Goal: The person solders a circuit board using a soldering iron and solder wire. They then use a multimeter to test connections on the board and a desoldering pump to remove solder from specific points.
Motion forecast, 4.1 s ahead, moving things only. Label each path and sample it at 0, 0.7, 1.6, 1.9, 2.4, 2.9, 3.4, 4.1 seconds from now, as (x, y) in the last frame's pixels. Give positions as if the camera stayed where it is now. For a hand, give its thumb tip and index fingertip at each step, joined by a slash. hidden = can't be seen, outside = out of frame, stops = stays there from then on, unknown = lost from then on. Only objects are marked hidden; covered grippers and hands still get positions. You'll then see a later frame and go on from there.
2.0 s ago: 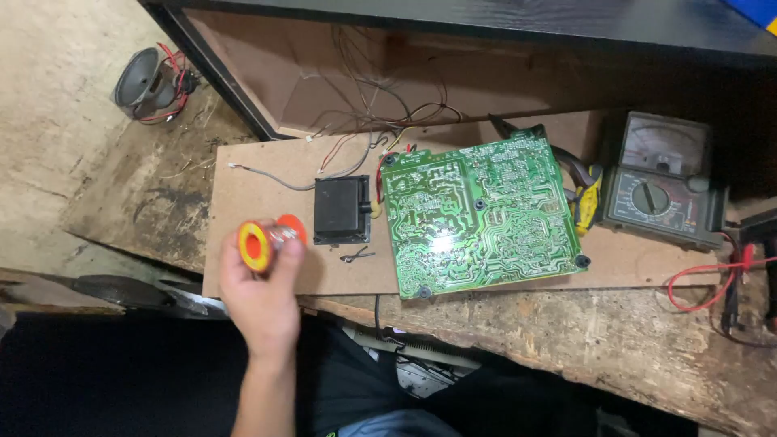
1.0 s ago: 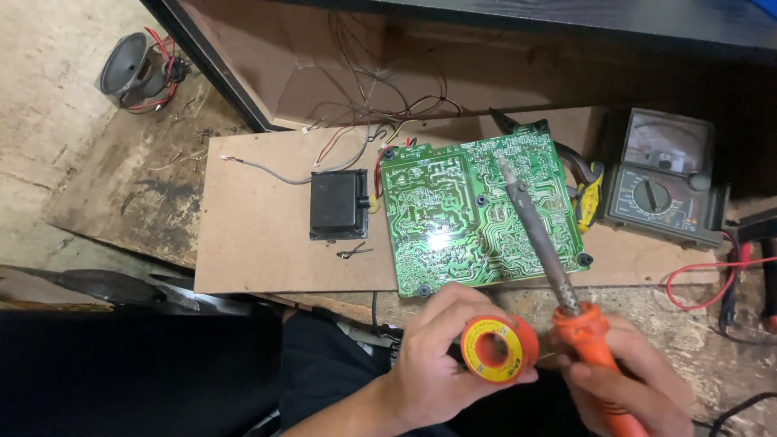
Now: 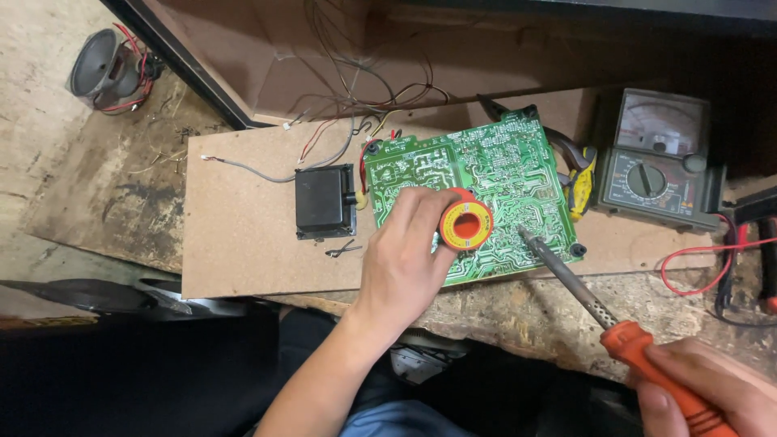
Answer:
orange solder spool with yellow label: (464, 222) (468, 223) (470, 226) (474, 226) (478, 225) stops
orange-handled soldering iron: (625, 340) (619, 330) (639, 337) (631, 332) (631, 326) (640, 311) (639, 307) (652, 313)
left hand: (462, 229)/(452, 195) (464, 231)/(456, 196) (471, 230)/(458, 198) (469, 231)/(463, 200) (474, 233)/(463, 199) (471, 229)/(465, 198) (480, 230)/(470, 197) (483, 230)/(470, 200)
right hand: (651, 375)/(654, 342) (645, 363)/(647, 335) (673, 376)/(662, 336) (668, 370)/(667, 335) (670, 365)/(660, 326) (685, 344)/(673, 308) (675, 351)/(671, 305) (694, 357)/(681, 313)

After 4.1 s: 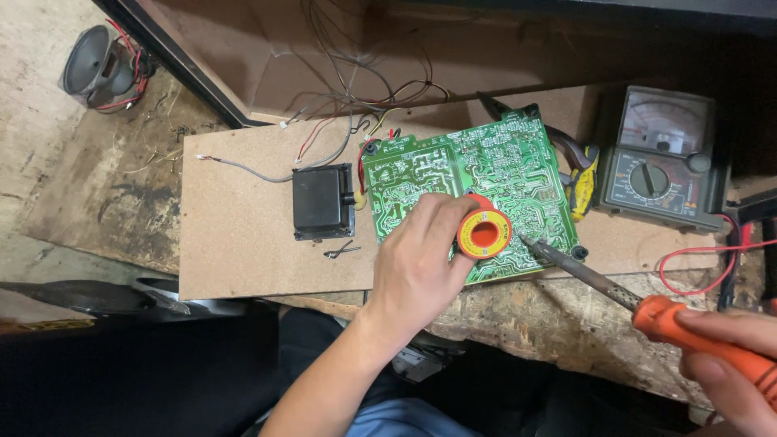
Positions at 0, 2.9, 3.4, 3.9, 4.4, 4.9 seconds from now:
orange solder spool with yellow label: (482, 231) (269, 196) stops
orange-handled soldering iron: (656, 317) hidden hidden outside outside outside
left hand: (484, 233)/(471, 203) (287, 200)/(258, 192) (290, 197)/(259, 190) (285, 194)/(246, 193) (285, 197)/(248, 193) (288, 199)/(249, 187)

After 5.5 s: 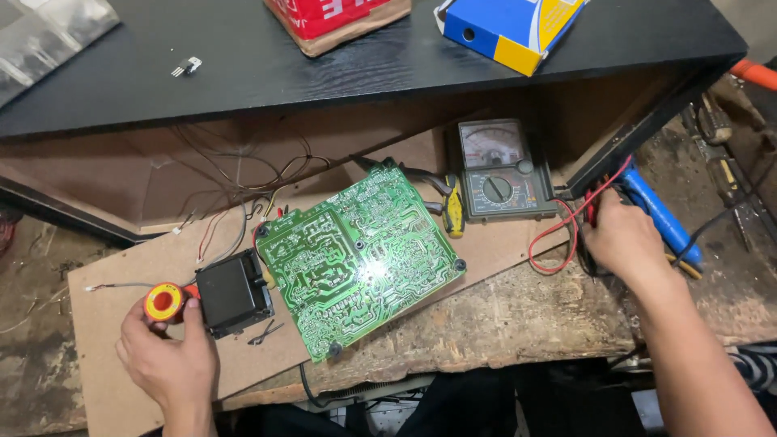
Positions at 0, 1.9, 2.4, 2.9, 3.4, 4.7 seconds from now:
red multimeter probe: (590, 209) (619, 301) (470, 245) (458, 256) (463, 260) (463, 249)
black multimeter probe: hidden hidden (354, 311) (406, 320) (411, 328) (402, 321)
left hand: (192, 305)/(149, 304) (455, 436)/(446, 400) (329, 354)/(335, 293) (389, 298)/(375, 271) (390, 294)/(379, 272) (388, 291)/(382, 273)
right hand: (589, 223)/(604, 212) (617, 307)/(603, 324) (419, 249)/(418, 237) (408, 255)/(410, 258) (410, 258)/(415, 260) (414, 258)/(418, 258)

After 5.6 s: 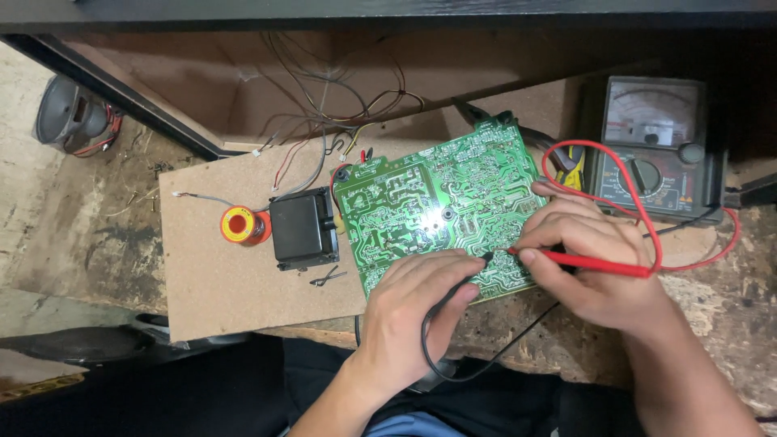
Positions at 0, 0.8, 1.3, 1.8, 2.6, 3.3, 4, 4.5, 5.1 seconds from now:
red multimeter probe: (583, 261) (609, 182) stops
black and orange pen-shaped tool: hidden hidden hidden (725, 255) (627, 249) (626, 242) (624, 264) (627, 267) (626, 274)
left hand: (475, 286)/(481, 265) (475, 293)/(479, 271) (471, 300)/(475, 276) (468, 301)/(475, 278) (467, 296)/(474, 276) stops
right hand: (516, 255)/(521, 253) (710, 225)/(712, 235) unknown

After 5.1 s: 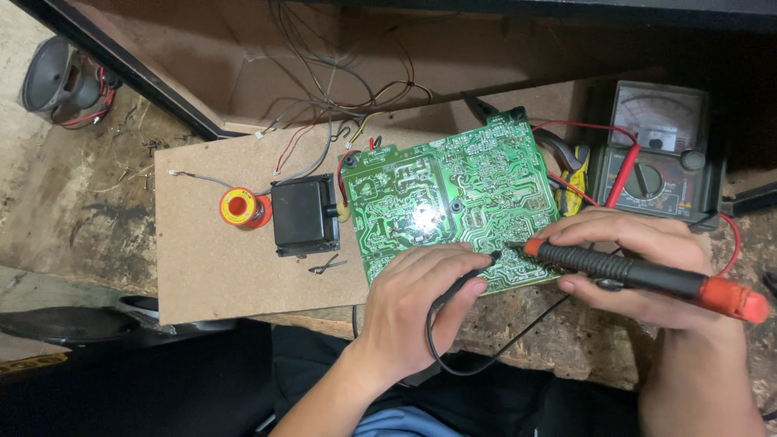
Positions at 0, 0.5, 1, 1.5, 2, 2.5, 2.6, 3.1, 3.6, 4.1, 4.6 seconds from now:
right hand: (554, 285)/(553, 245) (543, 275)/(543, 250) (542, 273)/(544, 251) (544, 272)/(548, 252) (546, 273)/(549, 253) (545, 275)/(546, 253) (546, 270)/(545, 252) (541, 276)/(543, 254) (542, 276)/(543, 251) stops

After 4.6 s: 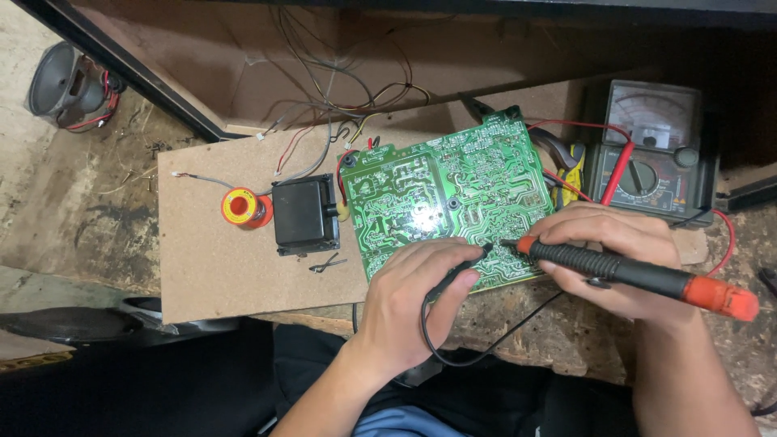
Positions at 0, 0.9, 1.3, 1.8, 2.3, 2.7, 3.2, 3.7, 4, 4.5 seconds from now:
black and orange pen-shaped tool: (626, 272) (610, 268) (608, 264) (616, 264) (615, 267) (615, 269) (614, 268) (620, 269) (616, 268) (623, 272)

